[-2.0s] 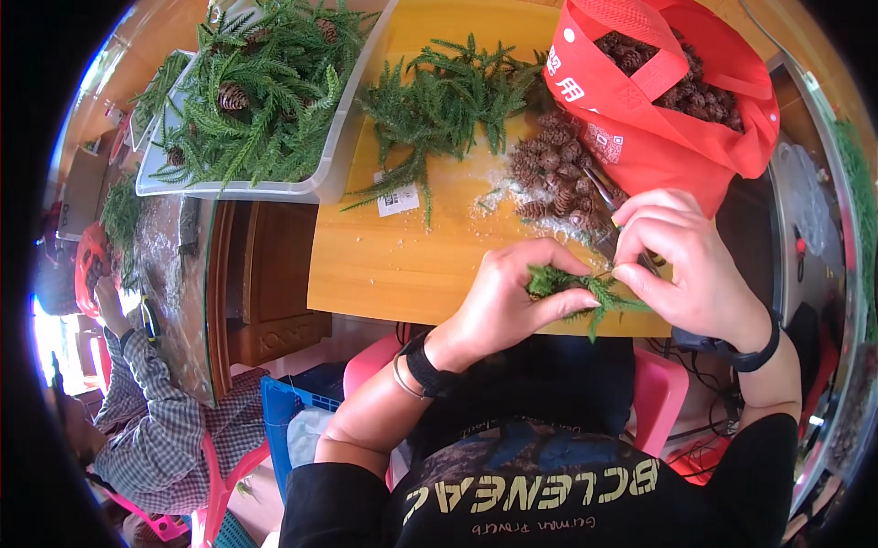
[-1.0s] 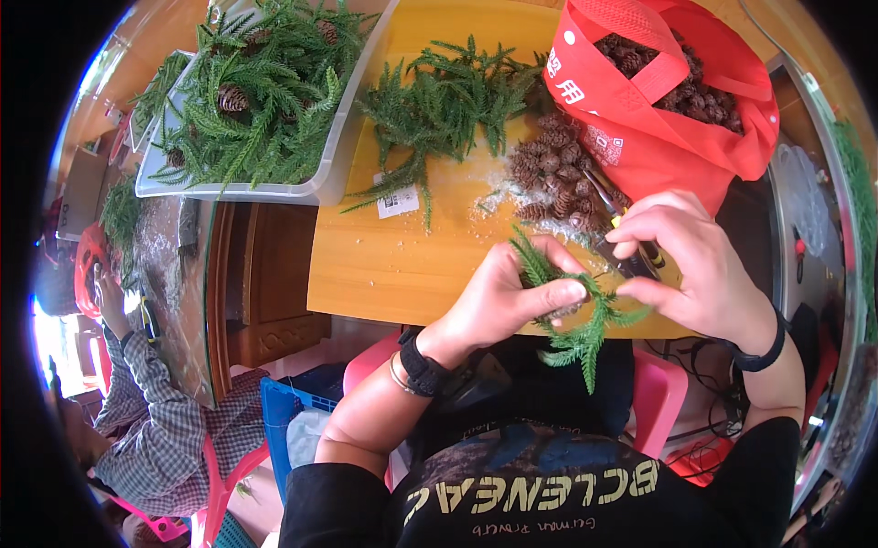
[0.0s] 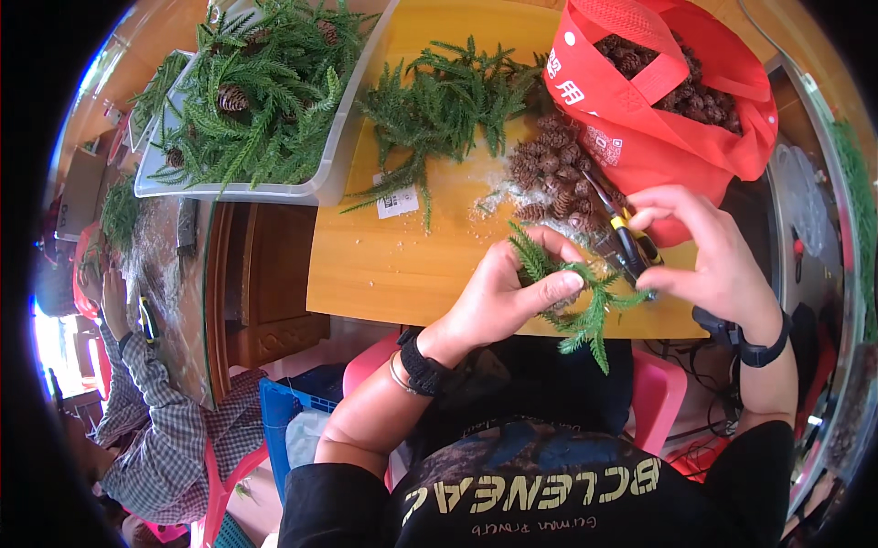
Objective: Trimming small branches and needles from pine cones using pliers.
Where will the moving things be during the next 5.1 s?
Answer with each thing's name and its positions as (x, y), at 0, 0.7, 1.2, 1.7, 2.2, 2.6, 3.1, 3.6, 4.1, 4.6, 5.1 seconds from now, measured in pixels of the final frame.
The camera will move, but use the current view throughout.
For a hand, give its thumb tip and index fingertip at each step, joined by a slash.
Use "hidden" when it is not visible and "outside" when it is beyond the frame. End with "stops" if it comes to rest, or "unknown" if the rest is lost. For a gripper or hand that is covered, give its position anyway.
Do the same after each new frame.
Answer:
green pine sprig with pine cone: (573, 293) (567, 276) (554, 275) (547, 269) (546, 273) (547, 275) (545, 272) (542, 269) (546, 276) (546, 277) (561, 269)
yellow and black needle-nose pliers: (620, 223) (624, 227) (657, 247) (662, 258) (637, 284) (638, 286) (638, 286) (638, 288) (638, 287) (647, 291) (658, 277)
left hand: (584, 284)/(577, 259) (567, 272)/(570, 241) (554, 260)/(550, 252) (549, 254)/(539, 248) (546, 258)/(532, 257) (553, 260)/(544, 253) unknown
right hand: (647, 278)/(644, 217) (633, 261)/(641, 221) (663, 282)/(670, 285) (663, 305)/(681, 297) (645, 325)/(664, 315) (644, 317)/(660, 310) (643, 316)/(659, 309) (647, 318)/(666, 321) (646, 318)/(666, 320) (662, 320)/(683, 322) (676, 314)/(694, 309)

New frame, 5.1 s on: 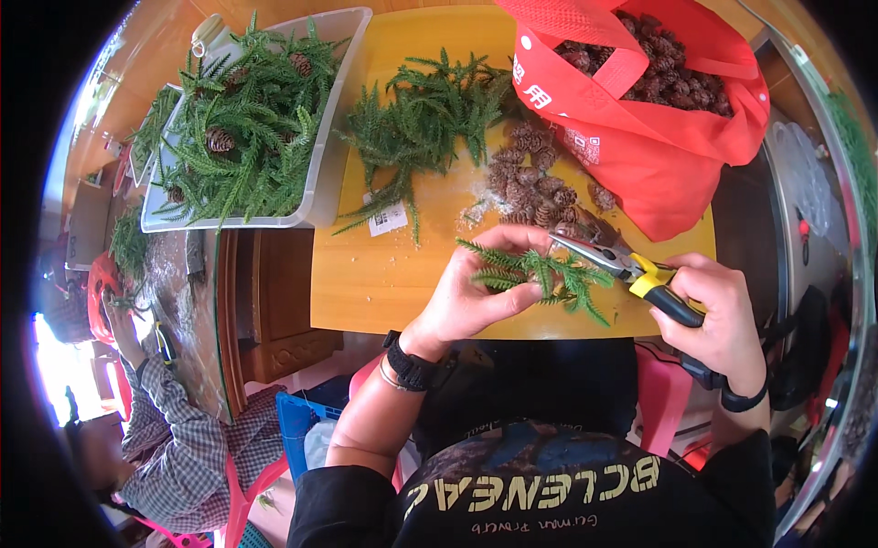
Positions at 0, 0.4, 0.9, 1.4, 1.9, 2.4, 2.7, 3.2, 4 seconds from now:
green pine sprig with pine cone: (539, 275) (537, 275) (528, 263) (533, 249) (535, 270) (536, 274) (534, 274) (531, 277) (551, 297)
yellow and black needle-nose pliers: (642, 275) (646, 276) (634, 265) (646, 246) (646, 261) (645, 266) (645, 266) (651, 286) (656, 329)
left hand: (541, 290)/(548, 242) (550, 293)/(545, 263) (536, 271)/(529, 245) (560, 259)/(540, 227) (532, 257)/(538, 244) (543, 267)/(535, 251) (538, 261)/(533, 248) (540, 279)/(529, 252) (547, 296)/(551, 278)
right hand: (664, 311)/(682, 305) (669, 310)/(688, 304) (665, 298)/(685, 293) (664, 282)/(688, 275) (670, 297)/(688, 284) (669, 299)/(693, 291) (669, 297)/(692, 293) (683, 315)/(713, 303) (700, 329)/(678, 355)

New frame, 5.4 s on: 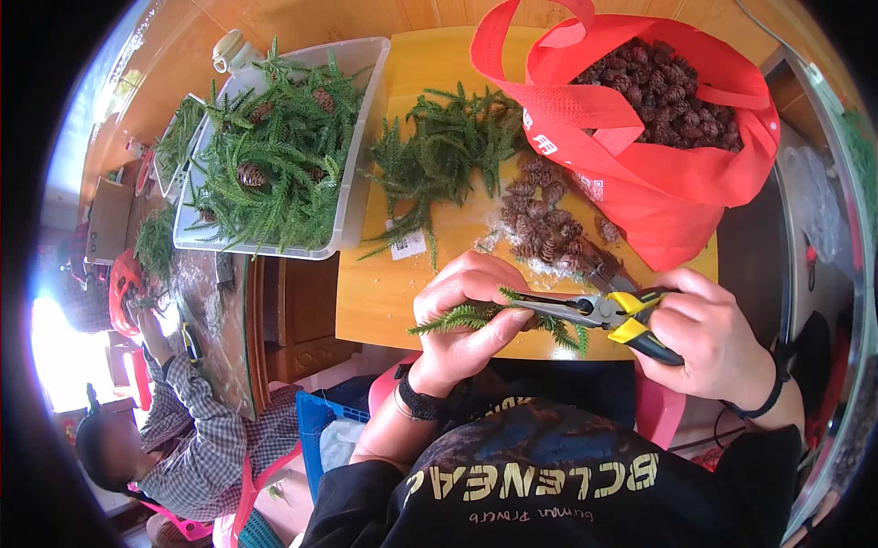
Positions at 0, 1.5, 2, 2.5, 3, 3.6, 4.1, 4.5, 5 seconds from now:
green pine sprig with pine cone: (510, 319) (535, 314) (534, 323) (522, 351) (523, 352) (535, 330) (533, 330) (537, 329) (534, 348)
yellow and black needle-nose pliers: (620, 315) (642, 293) (640, 287) (625, 309) (631, 316) (636, 301) stops
left hand: (530, 312)/(513, 302) (538, 301)/(536, 289) (532, 312)/(529, 285) (526, 329)/(533, 310) (526, 331)/(532, 314) (537, 314)/(535, 299) (540, 314)/(536, 301) (543, 312)/(537, 303) (536, 323)/(540, 305)
right hand: (644, 350)/(664, 332) (660, 347)/(669, 317) (662, 330)/(669, 305) (645, 335)/(661, 317) (653, 337)/(676, 323) (654, 331)/(666, 317) (654, 335)/(668, 320) (658, 340)/(674, 326) (656, 333)/(668, 315)

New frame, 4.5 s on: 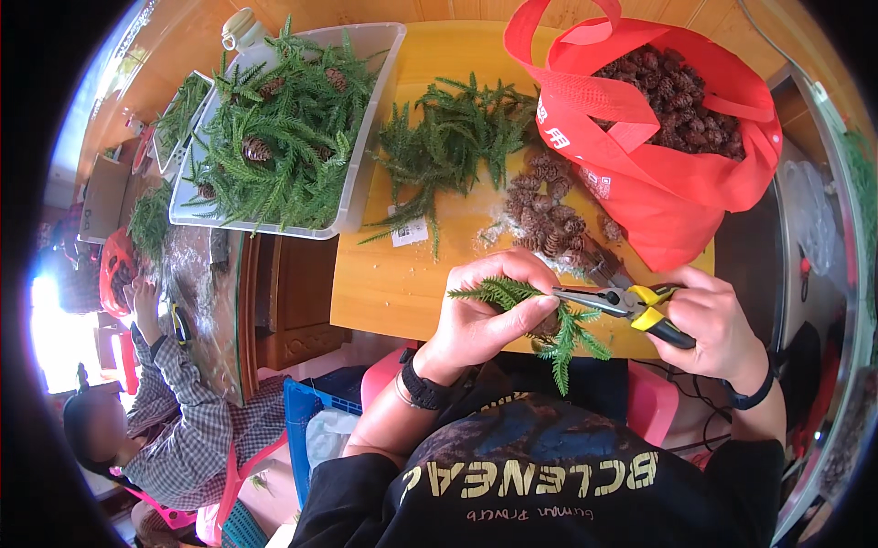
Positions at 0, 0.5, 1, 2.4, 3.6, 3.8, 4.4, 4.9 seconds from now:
green pine sprig with pine cone: (543, 319) (540, 338) (528, 345) (543, 305) (539, 291) (541, 300) (543, 310) (546, 308)
left hand: (550, 303)/(543, 293) (545, 312)/(547, 295) (546, 321)/(546, 311) (549, 302)/(529, 285) (538, 279)/(531, 262) (537, 281)/(538, 263) (541, 289)/(542, 278) (550, 284)/(548, 273)
right hand: (658, 337)/(675, 324) (657, 330)/(669, 313) (663, 318)/(683, 308) (657, 333)/(672, 318) (656, 336)/(664, 309) (651, 332)/(662, 309) (654, 338)/(677, 329) (654, 349)/(678, 334)

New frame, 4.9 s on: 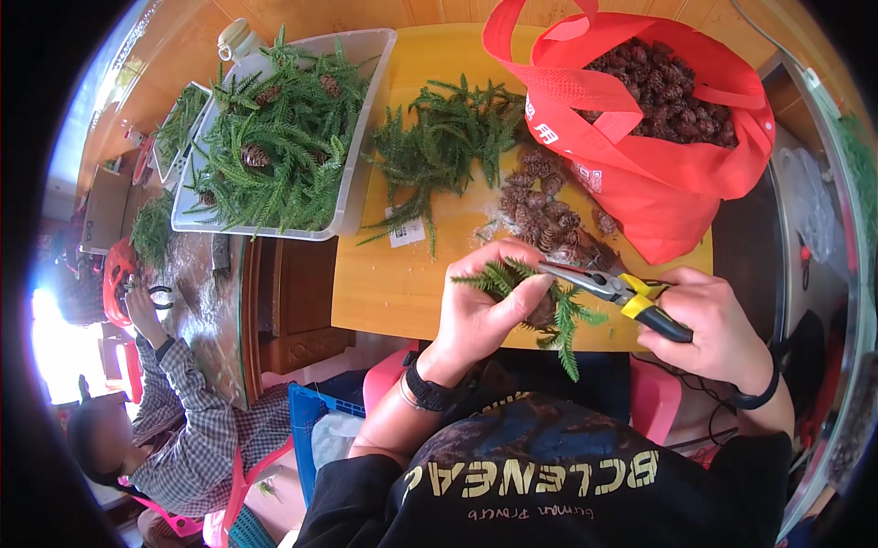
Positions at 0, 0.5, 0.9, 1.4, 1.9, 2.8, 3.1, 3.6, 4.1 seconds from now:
green pine sprig with pine cone: (540, 301) (553, 274) (548, 265) (553, 269) (552, 269) (546, 263) (547, 264) (550, 274) (552, 286)
yellow and black needle-nose pliers: (632, 297) (627, 240) (583, 222) (585, 219) (597, 204) (601, 203) (613, 200) (591, 207) (603, 213)
left hand: (543, 278)/(541, 267) (544, 274)/(535, 234) (555, 286)/(539, 232) (557, 284)/(541, 228) (558, 289)/(543, 240) (550, 290)/(532, 236) (540, 287)/(524, 233) (549, 297)/(540, 241) (539, 301)/(533, 246)
right hand: (651, 340)/(675, 324) (622, 317)/(625, 265) (589, 275)/(594, 254) (588, 285)/(596, 273) (592, 280)/(589, 244) (598, 276)/(599, 238) (614, 267)/(602, 224) (601, 287)/(586, 239) (604, 292)/(607, 260)

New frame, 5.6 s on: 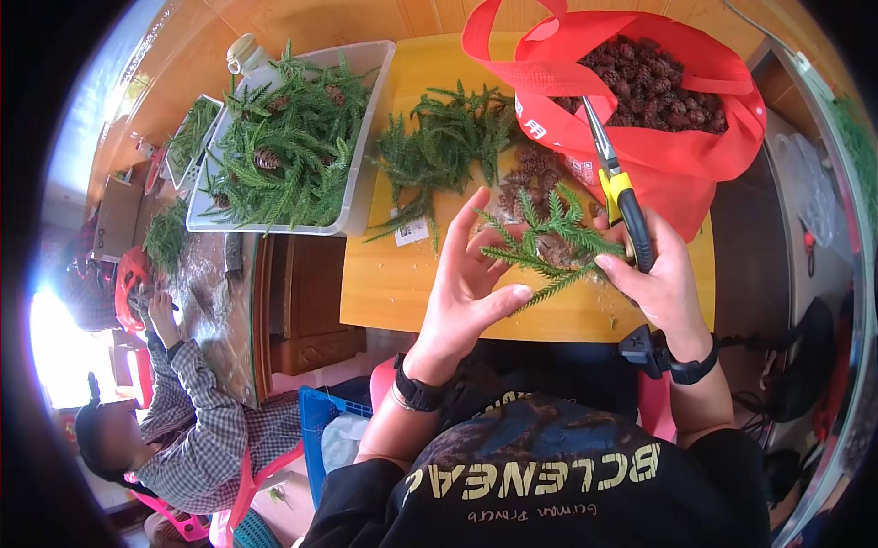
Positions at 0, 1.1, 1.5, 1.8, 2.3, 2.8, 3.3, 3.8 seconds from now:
green pine sprig with pine cone: (553, 249) (547, 249) (321, 142) (233, 87) hidden hidden hidden hidden
yellow and black needle-nose pliers: (616, 184) (618, 193) (689, 209) (705, 217) (704, 229) (672, 277) (661, 275) (649, 267)
left hand: (535, 290)/(485, 192) (519, 255)/(506, 231) (283, 148)/(273, 126) (196, 94)/(197, 80) (228, 77)/(208, 71) (445, 159)/(464, 146) (527, 205)/(526, 182) (537, 164)/(539, 145)
right hand: (602, 262)/(610, 234) (597, 273)/(607, 237) (659, 282)/(668, 242) (679, 283)/(685, 256) (681, 300)/(684, 273) (688, 317)/(704, 299) (677, 315)/(685, 296) (653, 303)/(661, 281)

